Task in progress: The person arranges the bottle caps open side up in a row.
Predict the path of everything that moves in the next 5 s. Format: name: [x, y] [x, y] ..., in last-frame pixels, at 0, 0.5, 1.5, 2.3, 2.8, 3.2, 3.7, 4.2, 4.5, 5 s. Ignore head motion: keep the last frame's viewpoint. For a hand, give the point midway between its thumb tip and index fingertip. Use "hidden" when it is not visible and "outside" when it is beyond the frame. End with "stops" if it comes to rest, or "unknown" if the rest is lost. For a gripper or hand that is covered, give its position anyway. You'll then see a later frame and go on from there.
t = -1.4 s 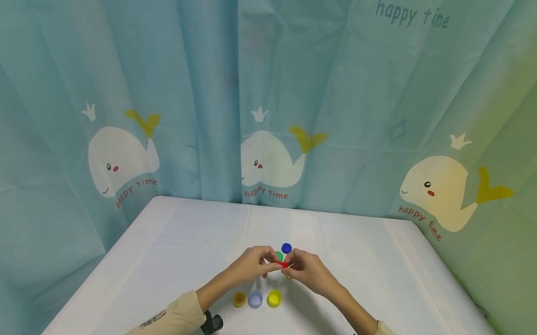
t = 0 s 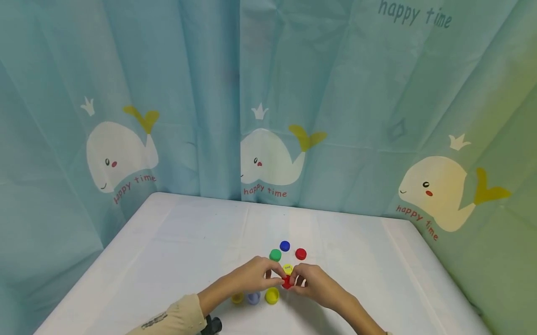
red bottle cap: [287, 282] [287, 284] [285, 295] stops
left hand: [284, 283] [285, 286] [285, 293] [279, 275] [268, 261] [268, 257] [271, 254] [272, 257] stops
right hand: [290, 290] [291, 291] [290, 303] [290, 304] [289, 285] [286, 266] [279, 260] stops

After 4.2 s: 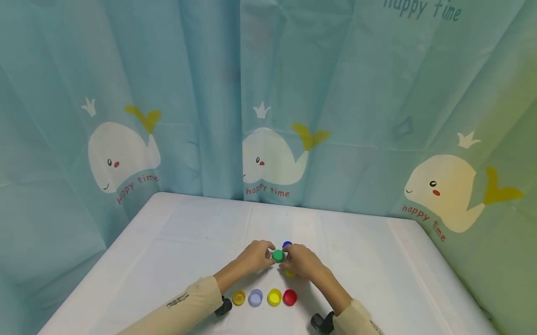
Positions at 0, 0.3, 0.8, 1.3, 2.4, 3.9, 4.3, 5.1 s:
green bottle cap: [278, 256] [279, 256] [279, 256] [279, 255] [279, 255] [286, 260] [287, 261] [293, 262]
left hand: [275, 258] [275, 259] [275, 259] [275, 259] [274, 258] [285, 263] [285, 263] [290, 262]
right hand: [281, 262] [280, 263] [280, 263] [278, 261] [279, 259] [286, 265] [286, 265] [293, 264]

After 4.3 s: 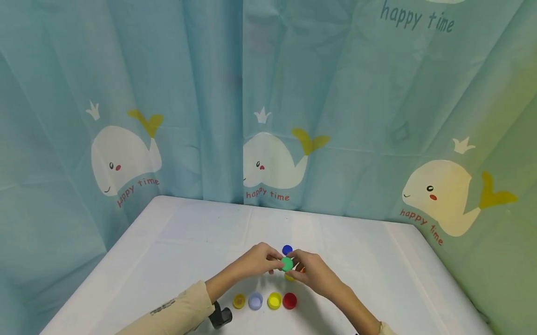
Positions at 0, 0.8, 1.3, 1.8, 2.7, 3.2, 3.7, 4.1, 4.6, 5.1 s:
green bottle cap: [287, 264] [293, 265] [294, 266] [297, 269] [301, 286] [305, 296] [304, 302] stops
left hand: [285, 266] [290, 265] [290, 267] [293, 273] [299, 292] [302, 303] [302, 310] [300, 297] [286, 254] [285, 250]
right hand: [286, 268] [293, 267] [293, 269] [296, 275] [305, 296] [308, 306] [307, 314] [307, 308] [295, 264] [289, 252]

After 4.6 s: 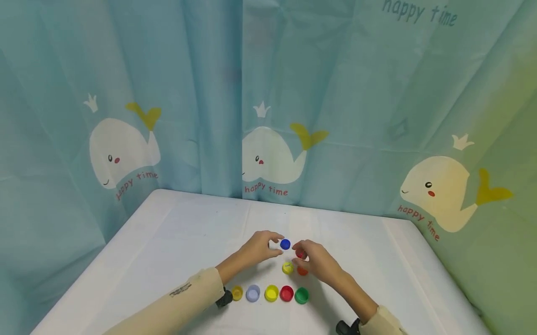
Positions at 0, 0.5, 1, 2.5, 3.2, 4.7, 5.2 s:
dark blue bottle cap: [285, 244] [285, 243] [285, 243] [293, 238] [296, 242] [310, 257] [317, 270]
left hand: [284, 248] [283, 244] [280, 248] [292, 239] [292, 243] [310, 258] [312, 267]
right hand: [293, 258] [287, 246] [284, 247] [293, 241] [292, 248] [309, 260] [315, 273]

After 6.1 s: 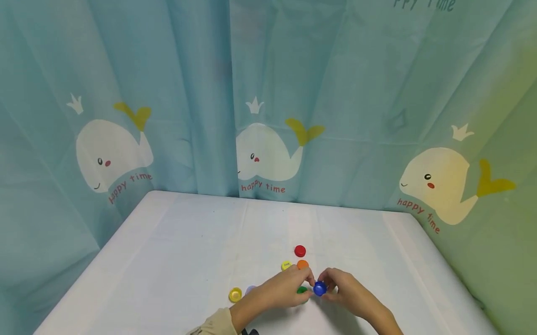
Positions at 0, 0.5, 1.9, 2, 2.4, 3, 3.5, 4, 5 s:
yellow bottle cap: [286, 266] [286, 266] [286, 266] [286, 266] [286, 266] [287, 267] [287, 261] [284, 246] [292, 245]
left hand: [312, 293] [314, 294] [298, 269] [293, 266] [281, 266] [282, 269] [285, 264] [285, 246] [287, 246]
right hand: [319, 292] [318, 294] [315, 287] [312, 280] [297, 269] [289, 270] [289, 265] [284, 250] [290, 249]

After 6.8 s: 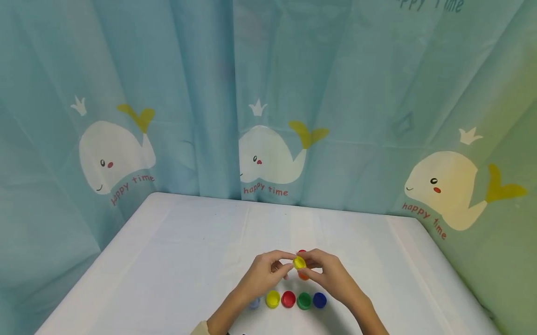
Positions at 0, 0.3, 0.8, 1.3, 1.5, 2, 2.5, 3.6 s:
yellow bottle cap: [300, 263] [304, 268] [314, 274] [322, 281] [326, 287] [333, 289] [334, 294] [334, 299]
left hand: [295, 263] [298, 266] [306, 277] [313, 280] [316, 284] [324, 288] [329, 291] [328, 295]
right hand: [297, 266] [301, 271] [311, 278] [320, 286] [323, 291] [330, 294] [332, 299] [331, 304]

